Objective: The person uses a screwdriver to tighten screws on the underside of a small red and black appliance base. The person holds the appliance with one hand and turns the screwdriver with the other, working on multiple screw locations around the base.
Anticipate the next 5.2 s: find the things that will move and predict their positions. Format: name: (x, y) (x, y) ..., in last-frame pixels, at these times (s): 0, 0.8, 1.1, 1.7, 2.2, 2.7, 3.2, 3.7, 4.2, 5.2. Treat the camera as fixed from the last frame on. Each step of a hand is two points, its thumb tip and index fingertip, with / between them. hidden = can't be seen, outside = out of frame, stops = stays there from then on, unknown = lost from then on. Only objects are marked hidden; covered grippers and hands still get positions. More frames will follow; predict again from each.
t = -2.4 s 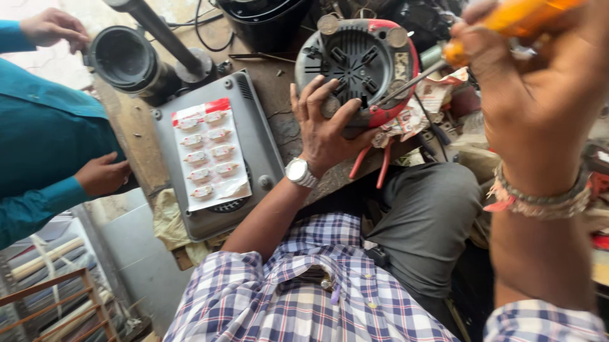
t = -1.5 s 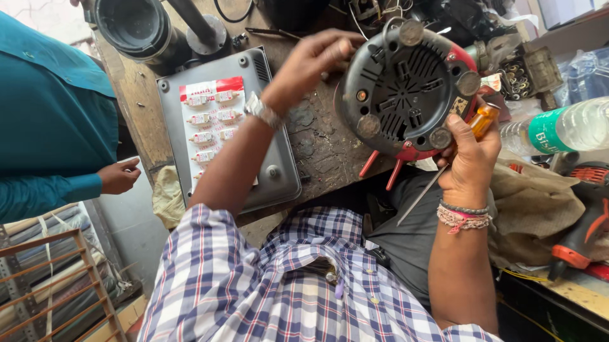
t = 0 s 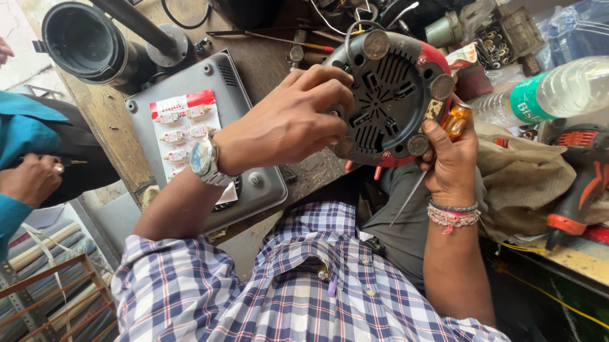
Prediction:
red and black appliance base: (388, 98) (385, 101) (385, 102) (385, 104) (365, 72) (354, 77) (355, 75) (353, 76) stops
orange-handled screwdriver: (433, 161) (434, 163) (434, 163) (437, 165) (488, 170) (412, 141) (414, 131) (423, 118) (433, 100) (435, 125)
left hand: (336, 147)/(340, 137) (320, 157)/(355, 120) (325, 150)/(342, 137) (319, 151)/(359, 118) (342, 149)/(346, 97) (350, 152)/(336, 102) (327, 148)/(343, 105) stops
right hand: (426, 119)/(444, 88) (425, 119)/(443, 88) (424, 121)/(444, 91) (426, 125)/(444, 96) (483, 187)/(514, 161) (410, 147)/(446, 79) (406, 146)/(421, 79) (415, 108)/(459, 40) (431, 99)/(492, 32) (412, 122)/(474, 15)

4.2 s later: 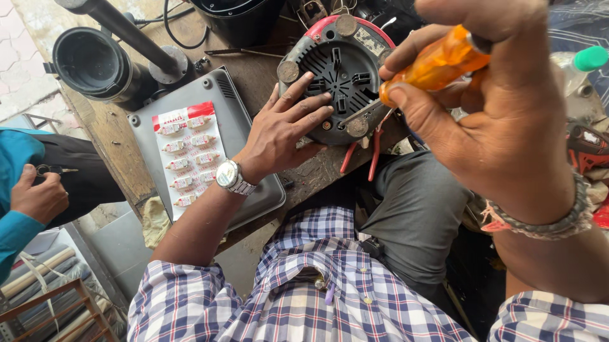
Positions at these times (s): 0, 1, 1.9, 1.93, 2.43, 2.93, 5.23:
orange-handled screwdriver: (400, 87) (397, 104) (367, 120) (372, 104) (414, 95) (418, 90) hidden
right hand: (400, 88)/(437, 25) (382, 106)/(412, 9) (364, 98)/(373, 45) (366, 95)/(377, 41) (425, 86)/(469, 33) (430, 88)/(474, 25) unknown

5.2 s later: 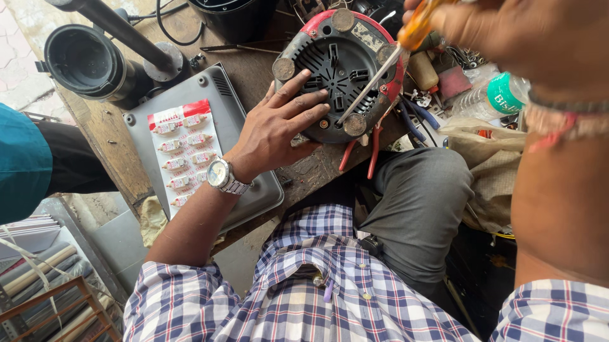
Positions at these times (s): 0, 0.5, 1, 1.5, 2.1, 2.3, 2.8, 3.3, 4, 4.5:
red and black appliance base: (339, 76) (339, 77) (333, 78) (335, 77) (323, 77) (323, 77) (323, 77) (323, 77) (327, 75) (320, 84)
orange-handled screwdriver: hidden (352, 91) (360, 86) (369, 77) (362, 97) (364, 82) (363, 86) (354, 99) (361, 91) (339, 98)
left hand: (315, 147)/(327, 107) (314, 147)/(327, 102) (260, 103)/(239, 73) (329, 148)/(324, 113) (290, 122)/(258, 80) (264, 115)/(252, 92) (267, 77)/(266, 54) (288, 93)/(279, 53) (347, 145)/(348, 97) (320, 147)/(328, 103)

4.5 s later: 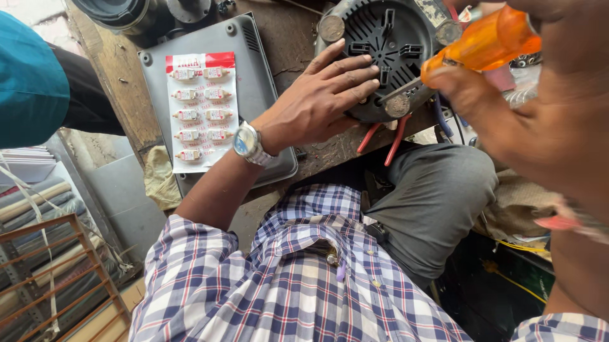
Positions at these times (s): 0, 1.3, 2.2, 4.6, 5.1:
orange-handled screwdriver: (440, 68) (466, 59) (455, 61) hidden hidden
left hand: (355, 126)/(377, 80) (349, 126)/(368, 95) (348, 127)/(370, 89) (116, 61)/(106, 56) (109, 41)/(103, 37)
right hand: (420, 92)/(444, 1) (420, 77)/outside (421, 100)/outside unknown

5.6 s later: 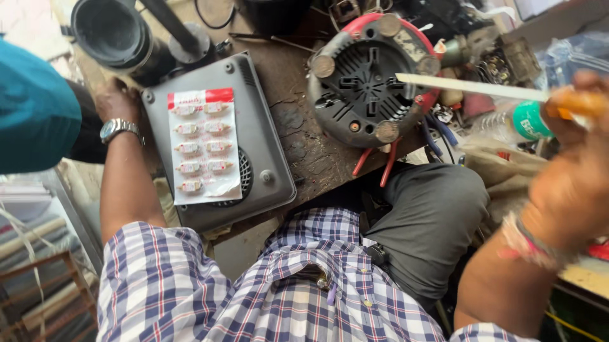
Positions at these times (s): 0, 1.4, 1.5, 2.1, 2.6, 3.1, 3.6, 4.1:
orange-handled screwdriver: (544, 97) (519, 175) (513, 151) (382, 143) (491, 87) (447, 81) (488, 83) (484, 119)
small metal screw: hidden hidden hidden (337, 149) (315, 139) (317, 148) (318, 109) hidden
left hand: (134, 81)/(122, 77) (119, 54)/(115, 53) (190, 72)/(188, 58) (328, 142)/(334, 130) (305, 132)/(314, 131) (308, 140)/(316, 137) (316, 121)/(326, 101) (370, 46)/(365, 31)
right hand: (601, 120)/outside (563, 137)/(564, 130) (475, 132)/(488, 127) (361, 132)/(359, 131) (448, 77)/(458, 76) (416, 88)/(441, 74) (450, 67)/(473, 72) (464, 91)/(478, 102)

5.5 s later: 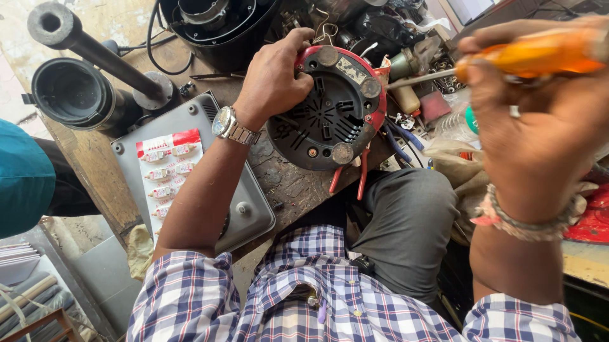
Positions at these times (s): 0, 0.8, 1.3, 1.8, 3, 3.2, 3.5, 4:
red and black appliance base: (325, 108) (327, 106) (326, 106) (327, 107) (311, 100) stops
orange-handled screwdriver: (471, 69) (456, 81) (446, 79) (485, 81) (423, 109) (410, 106) (407, 113) (484, 149)
left hand: (302, 74)/(309, 31) (305, 72)/(313, 37) (305, 72)/(313, 39) (304, 73)/(313, 39) (353, 127)/(367, 105) (357, 131)/(369, 115) (351, 130)/(358, 111) (342, 139)/(334, 130)
right hand: (456, 63)/(520, 22) (466, 87)/(534, 45) (461, 88)/(528, 43) (464, 100)/(518, 33) (430, 118)/(496, 65) (414, 115)/(473, 53) (412, 116)/(474, 47) (506, 153)/(533, 133)

